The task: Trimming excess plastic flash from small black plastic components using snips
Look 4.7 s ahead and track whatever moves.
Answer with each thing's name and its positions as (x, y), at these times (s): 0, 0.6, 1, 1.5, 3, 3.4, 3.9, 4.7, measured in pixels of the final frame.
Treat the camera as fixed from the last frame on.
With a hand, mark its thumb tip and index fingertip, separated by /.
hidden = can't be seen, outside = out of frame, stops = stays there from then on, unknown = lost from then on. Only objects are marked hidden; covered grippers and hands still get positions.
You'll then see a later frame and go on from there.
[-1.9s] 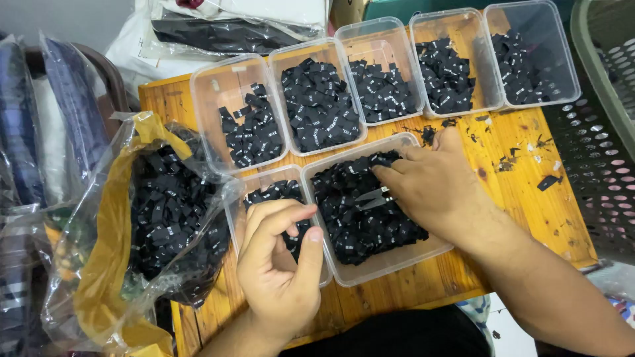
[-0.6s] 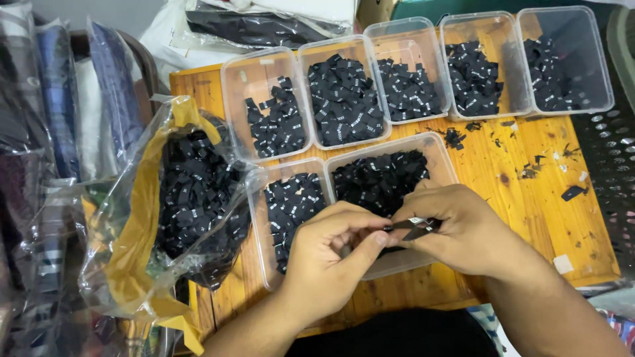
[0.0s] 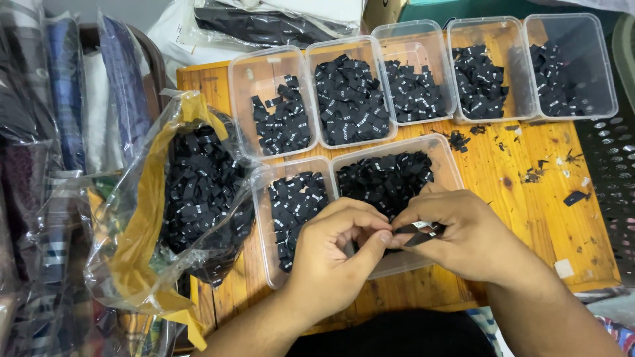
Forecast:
black thread snips: (424, 231) (433, 219) (431, 227) (426, 223) (406, 234) (406, 236) (406, 236) (407, 229)
small black label piece: hidden hidden (384, 228) (395, 232) (371, 219) stops
left hand: (385, 232)/(389, 230) (369, 218)/(374, 216) (372, 225)/(382, 220) (387, 233)/(391, 227) (364, 222)/(366, 216) (364, 226)/(366, 219) (366, 230)/(368, 223) (369, 229)/(372, 220)
right hand: (389, 244)/(393, 238) (410, 221)/(403, 216) (394, 231)/(392, 227) (395, 234)/(396, 218) (403, 243)/(407, 228) (404, 243)/(405, 230) (404, 244)/(405, 233) (412, 237)/(412, 227)

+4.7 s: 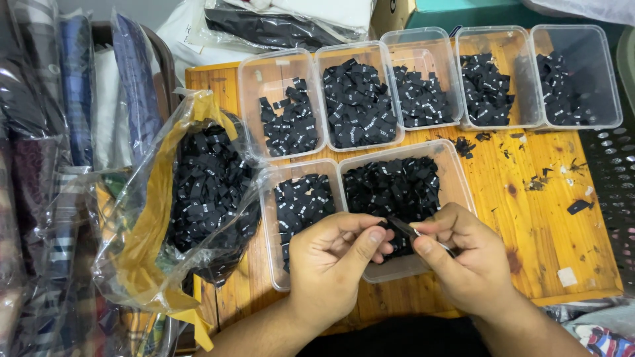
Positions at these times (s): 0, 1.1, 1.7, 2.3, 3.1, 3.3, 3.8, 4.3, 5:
black thread snips: (415, 234) (412, 232) (442, 221) (440, 229) (428, 222) (411, 229) (406, 234) (406, 239) (407, 240)
small black label piece: (385, 224) (382, 223) (396, 225) (410, 227) (383, 225) (375, 217) (373, 219) (373, 223) (375, 224)
left hand: (380, 233)/(382, 224) (376, 232)/(382, 215) (377, 236)/(394, 210) (394, 257)/(406, 214) (377, 228)/(364, 225) (371, 224)/(369, 206) (368, 224)/(370, 218) (369, 226)/(370, 222) (371, 229)/(371, 222)
right hand: (420, 242)/(420, 232) (418, 242)/(417, 230) (451, 234)/(433, 215) (415, 235)/(423, 243) (437, 233)/(416, 220) (423, 242)/(408, 227) (408, 248)/(402, 228) (406, 250)/(399, 231) (405, 251)/(400, 234)

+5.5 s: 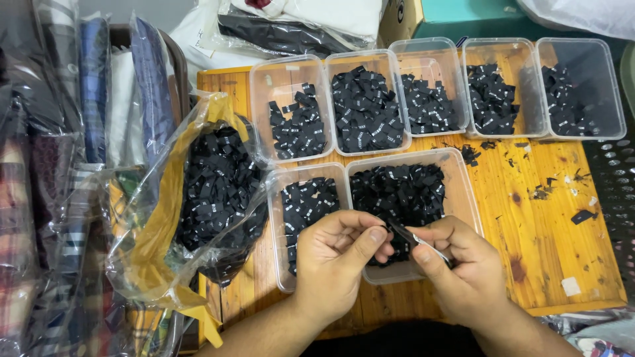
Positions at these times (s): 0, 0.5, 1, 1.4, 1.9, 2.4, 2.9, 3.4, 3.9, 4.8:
black thread snips: (418, 241) (414, 243) (423, 231) (442, 240) (453, 216) (412, 134) (447, 170) (427, 238) (440, 230) (469, 212)
small black label piece: (387, 228) (385, 227) (389, 227) (408, 243) (424, 228) hidden hidden hidden hidden hidden
left hand: (379, 232)/(381, 228) (379, 232)/(379, 225) (382, 232)/(386, 222) (401, 251)/(397, 220) (358, 221)/(364, 213) (337, 204)/(341, 197) (344, 211)/(349, 202) (339, 210)/(344, 201) (340, 210)/(345, 200) (419, 232)/(426, 223)
right hand: (419, 250)/(413, 235) (413, 253)/(407, 236) (428, 245)/(421, 231) (417, 245)/(417, 237) (430, 233)/(428, 233) (397, 139)/(394, 133) (435, 173)/(432, 176) (409, 251)/(402, 251) (403, 253)/(409, 249) (440, 222)/(424, 220)

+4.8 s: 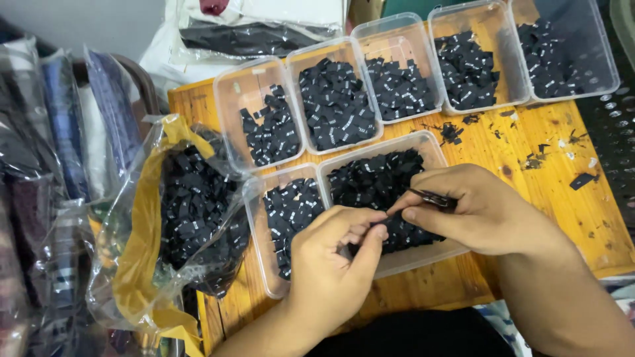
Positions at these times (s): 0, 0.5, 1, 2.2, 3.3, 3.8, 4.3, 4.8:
black thread snips: (435, 199) (457, 187) (445, 247) (427, 203) (409, 220) (406, 222) stops
small black label piece: hidden (399, 216) (386, 206) (376, 212) (369, 212) (367, 214) stops
left hand: (378, 228)/(384, 219) (389, 216)/(399, 212) (386, 227)/(383, 211) (376, 219)/(374, 214) (365, 218)/(367, 216) (364, 219)/(364, 219) (360, 220)/(362, 223) (360, 220)/(362, 225)
right hand: (405, 213)/(391, 213) (415, 193)/(403, 186) (395, 222)/(394, 215) (434, 208)/(412, 198) (395, 230)/(392, 213) (391, 232)/(389, 215) (387, 235)/(389, 220) (386, 236)/(388, 221)

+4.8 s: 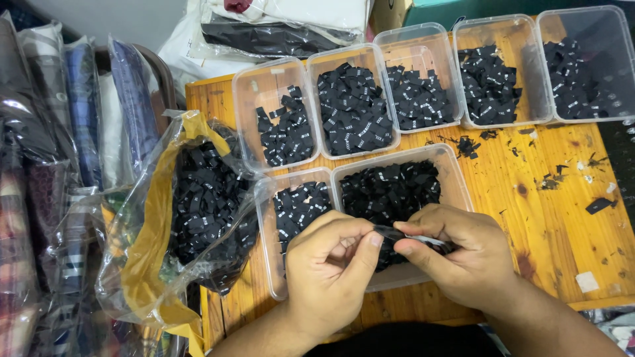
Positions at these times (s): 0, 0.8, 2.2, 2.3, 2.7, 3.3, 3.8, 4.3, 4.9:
black thread snips: (418, 239) (417, 235) (438, 220) (439, 219) (445, 218) (417, 223) (395, 228) (394, 234) (392, 234)
small black label piece: (380, 229) (380, 227) (387, 228) (392, 229) (396, 234) (381, 221) (372, 220) (374, 227) (373, 227)
left hand: (376, 232)/(377, 238) (377, 235)/(379, 233) (376, 234)/(380, 224) (377, 236)/(379, 226) (385, 239)/(387, 229) (372, 230)/(376, 219) (367, 228)/(369, 219) (370, 234)/(372, 230) (368, 234)/(371, 230)
right hand: (398, 249)/(401, 234) (406, 246)/(406, 231) (411, 234)/(404, 219) (408, 236)/(404, 223) (407, 231)/(407, 227) (421, 236)/(395, 221) (405, 245)/(385, 233) (399, 248)/(390, 247) (397, 251)/(386, 246)

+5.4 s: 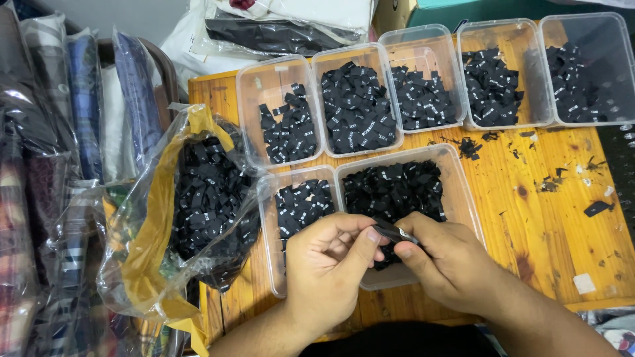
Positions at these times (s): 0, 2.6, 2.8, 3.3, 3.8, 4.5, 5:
black thread snips: (397, 234) (531, 189) (447, 194) (438, 206) (455, 201) (458, 203) (462, 205)
small black label piece: (378, 225) (376, 215) (362, 213) (370, 236) (385, 234) stops
left hand: (375, 233)/(377, 229) (374, 222)/(378, 216) (356, 219)/(359, 210) (378, 239)/(383, 225) (376, 236)/(377, 229) (381, 240)/(383, 230) (382, 243)/(380, 235)
right hand: (401, 249)/(392, 244) (425, 226)/(490, 203) (375, 231)/(396, 213) (386, 244)/(427, 228) (396, 247)/(438, 226) (395, 239)/(441, 222) (394, 238)/(442, 223)

